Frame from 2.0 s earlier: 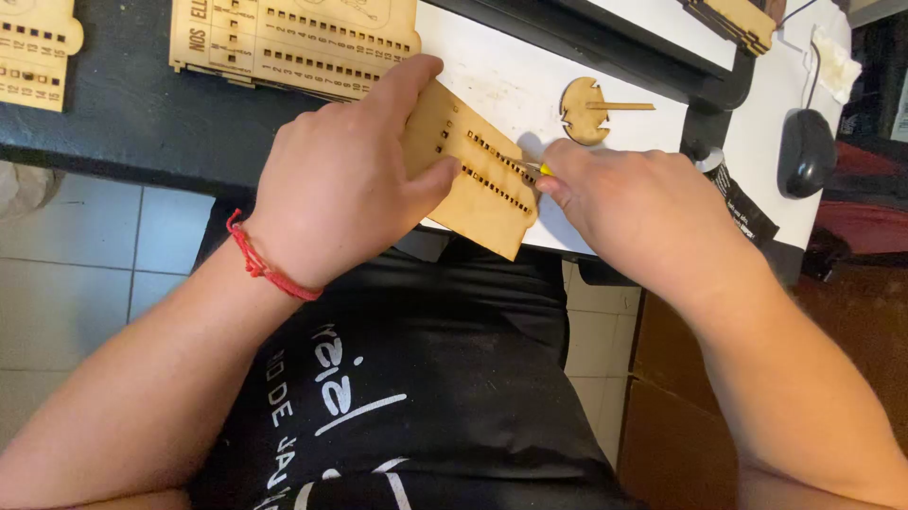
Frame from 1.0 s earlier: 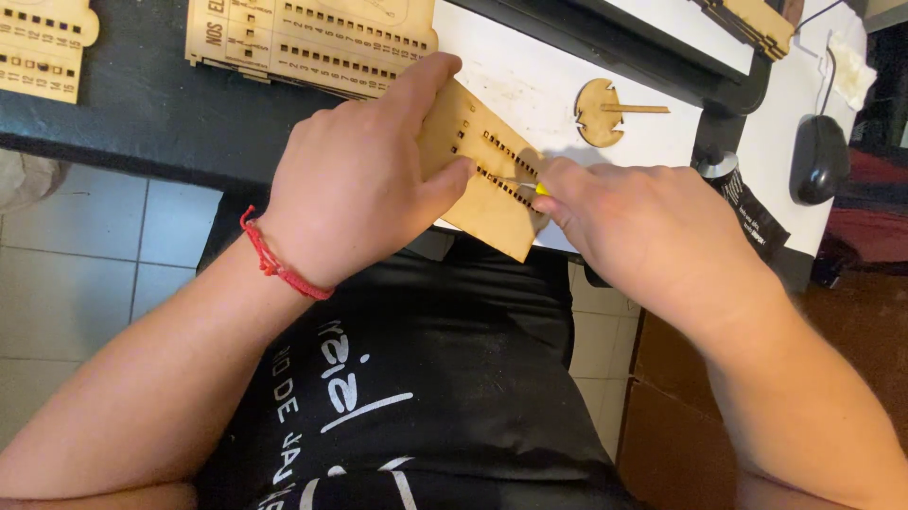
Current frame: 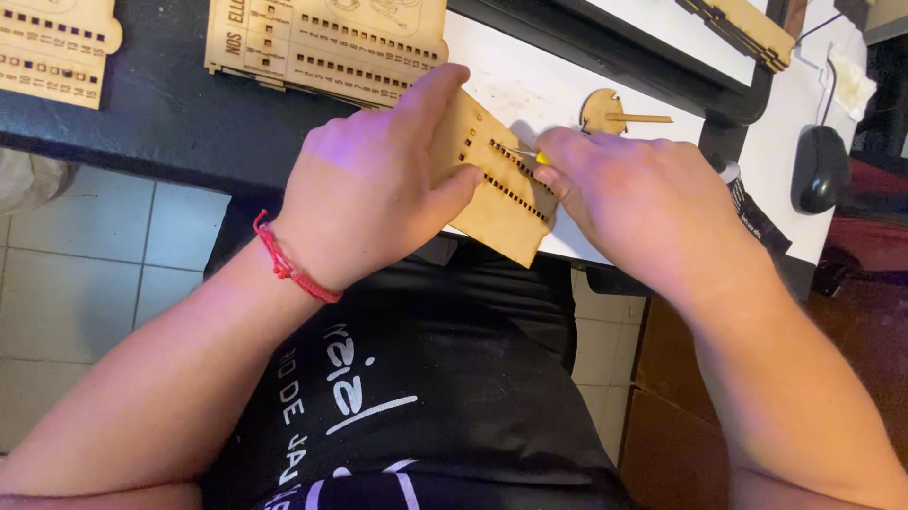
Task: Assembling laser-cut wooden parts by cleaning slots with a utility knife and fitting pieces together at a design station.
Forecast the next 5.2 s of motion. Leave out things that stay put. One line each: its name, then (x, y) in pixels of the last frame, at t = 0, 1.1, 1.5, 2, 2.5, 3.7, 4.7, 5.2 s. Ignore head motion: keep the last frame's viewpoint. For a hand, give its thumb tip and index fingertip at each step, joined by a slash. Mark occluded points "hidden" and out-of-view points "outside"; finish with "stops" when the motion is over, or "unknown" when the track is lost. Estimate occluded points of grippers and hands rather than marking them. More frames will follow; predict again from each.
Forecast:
yellow utility knife: (543, 159) (532, 152) (540, 138) (534, 140) (612, 198) (556, 228) (555, 226) (581, 224)
left hand: (473, 180)/(453, 71) (487, 231)/(457, 83) (490, 228)/(458, 80) (489, 234)/(457, 89) (494, 224)/(461, 84) (490, 216)/(463, 89) (500, 213)/(465, 83) (496, 218)/(469, 85)
right hand: (545, 179)/(547, 143) (536, 172)/(553, 155) (544, 158)/(566, 145) (533, 160)/(567, 154) (610, 182)/(582, 182) (524, 199)/(518, 154) (521, 201)/(515, 155) (542, 197)/(537, 153)

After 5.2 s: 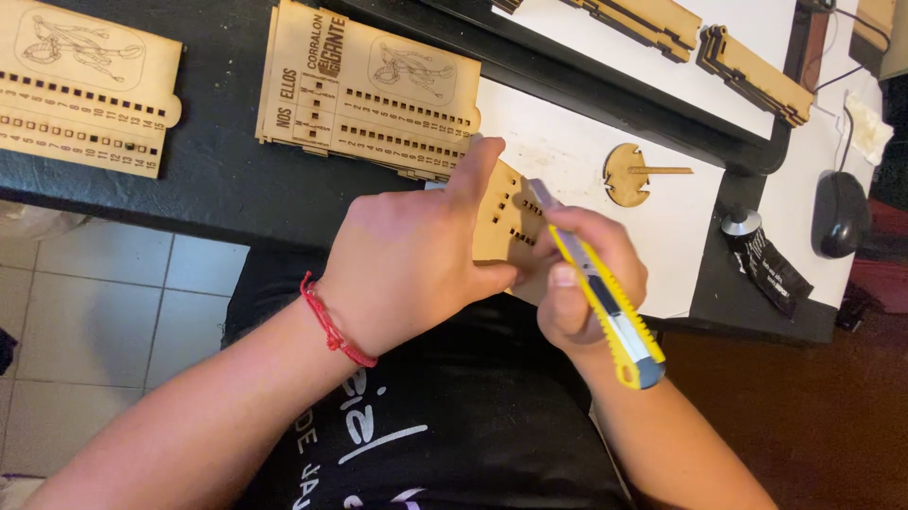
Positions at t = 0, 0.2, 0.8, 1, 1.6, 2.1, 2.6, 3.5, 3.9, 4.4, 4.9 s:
engraved wooden score panel: (504, 227) (513, 232) (514, 235) (509, 237) (506, 234) (506, 234) (513, 235) (693, 165) (695, 163) (705, 180) (719, 190)
yellow utility knife: (602, 289) (639, 286) (645, 253) (652, 257) (631, 249) (635, 238) (664, 261) (741, 282) (742, 266) (751, 271) (756, 275)
left hand: (516, 275)/(492, 151) (511, 277)/(490, 152) (510, 263)/(490, 147) (511, 262)/(489, 145) (512, 261)/(488, 145) (512, 262)/(491, 145) (515, 262)/(492, 145) (660, 157)/(641, 41) (495, 172)/(527, 148) (506, 179)/(510, 201) (494, 176)/(501, 210)
right hand: (564, 264)/(557, 215) (608, 267)/(604, 213) (592, 223)/(576, 196) (578, 230)/(562, 217) (562, 213)/(544, 202) (572, 194)/(546, 193) (604, 206)/(590, 197) (721, 234)/(733, 235) (706, 213)/(744, 227) (723, 236)/(743, 230) (735, 245)/(751, 238)

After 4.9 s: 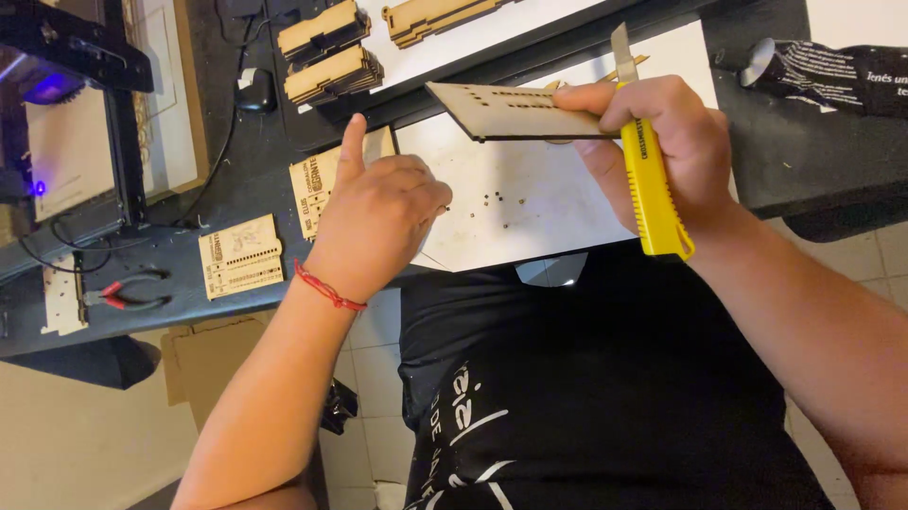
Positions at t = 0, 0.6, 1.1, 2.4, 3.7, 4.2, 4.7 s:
engraved wooden score panel: (522, 113) (516, 115) (516, 115) (514, 122) hidden hidden (565, 77)
yellow utility knife: (644, 153) (645, 153) (644, 154) (639, 161) hidden hidden (684, 180)
left hand: (410, 195)/(424, 215) (504, 218)/(490, 181) (483, 197)/(495, 195) (472, 225)/(477, 208) (58, 315)/(61, 300) (95, 284)/(102, 274) (59, 279)/(50, 266)

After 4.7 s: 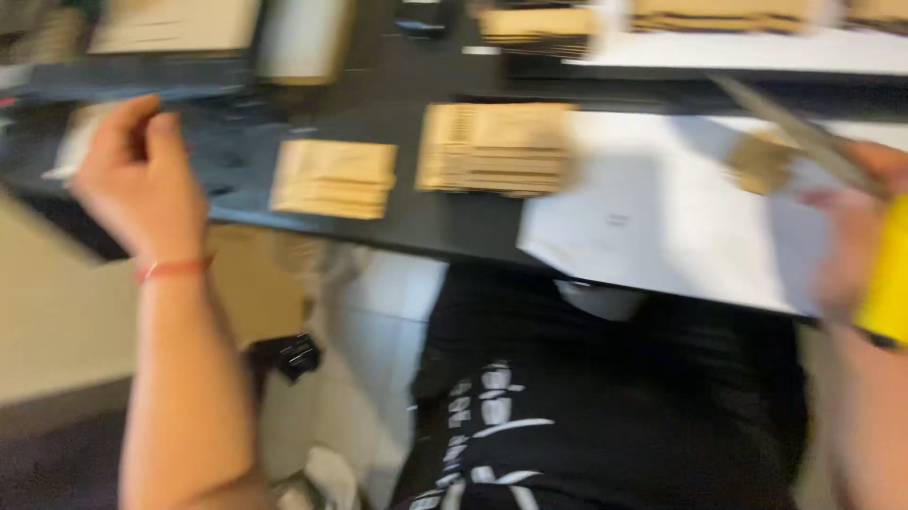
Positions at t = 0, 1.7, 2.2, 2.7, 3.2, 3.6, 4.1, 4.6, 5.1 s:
engraved wooden score panel: (794, 130) hidden (791, 139) (891, 103) (829, 167) (798, 190) (754, 209) (729, 249) (591, 257)
yellow utility knife: (888, 276) hidden (892, 267) outside outside outside (883, 342) (851, 376) (727, 454)
left hand: (163, 123)/(160, 105) (192, 149)/(192, 156) (122, 152)/(106, 135) (292, 184)/(306, 182) (687, 324)/(673, 247) (641, 320)/(620, 315) (641, 355)/(645, 313) (690, 424)/(662, 297) (552, 302)/(555, 271)

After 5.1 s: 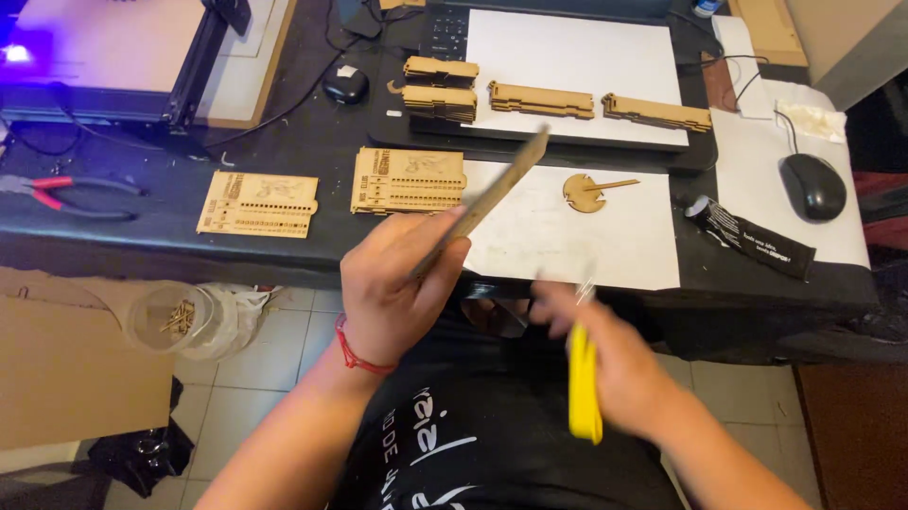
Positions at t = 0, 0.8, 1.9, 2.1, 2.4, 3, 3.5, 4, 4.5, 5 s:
engraved wooden score panel: (480, 205) (449, 243) (443, 245) (441, 245) (443, 239) (455, 237) (460, 240) (442, 231) stops
yellow utility knife: (583, 371) (553, 509) (526, 285) (546, 266) (558, 280) (564, 278) (538, 299) (493, 337) (489, 363) (500, 367)
left hand: (458, 242)/(458, 217) (425, 281)/(430, 248) (381, 292)/(431, 258) (404, 284)/(434, 257) (415, 280)/(432, 258) (424, 277)/(443, 253) (409, 274)/(440, 248) (414, 278)/(436, 247) (420, 278)/(438, 251) (408, 280)/(435, 255)
right hand: (566, 352)/(541, 290) outside/(550, 507) (537, 322)/(523, 268) (552, 297)/(543, 245) (568, 313)/(558, 262) (567, 307)/(564, 257) (539, 321)/(536, 274) (514, 365)/(495, 318) (513, 385)/(485, 341) (517, 390)/(495, 342)

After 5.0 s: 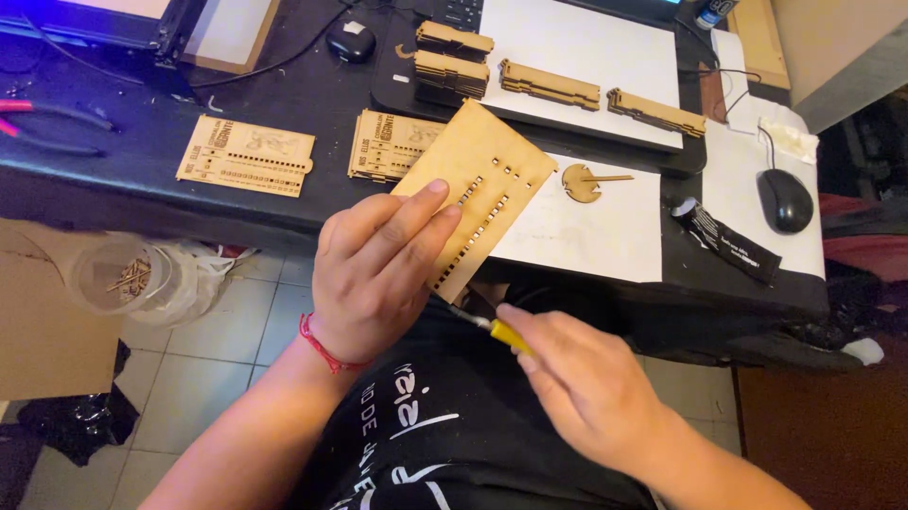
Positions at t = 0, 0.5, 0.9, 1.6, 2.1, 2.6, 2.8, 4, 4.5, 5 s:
engraved wooden score panel: (468, 195) (492, 224) (490, 236) (534, 270) (532, 235) (518, 282) (510, 245) (407, 150) stops
yellow utility knife: (508, 336) (589, 230) (592, 309) (580, 297) (659, 231) (612, 244) (654, 218) (571, 267) (581, 286) (581, 296)
engraved wooden score panel: (247, 156) (247, 156) (247, 156) (247, 156) (247, 156) (247, 156) (247, 156) (247, 156) (263, 157) (272, 168)
left hand: (425, 240)/(455, 217) (460, 253)/(475, 232) (461, 263)/(462, 243) (533, 270)/(535, 231) (449, 223)/(430, 255) (515, 276)/(536, 241) (503, 226)/(515, 211) (419, 167)/(442, 194) (264, 141)/(211, 129) (265, 249)/(228, 177)
right hand: (523, 359)/(505, 310) (587, 255)/(589, 211) (577, 310)/(576, 289) (537, 286)/(570, 320) (601, 232)/(605, 246) (557, 248)/(563, 251) (588, 227)/(580, 223) (536, 270)/(523, 257) (548, 291)/(533, 281) (552, 306)/(535, 295)

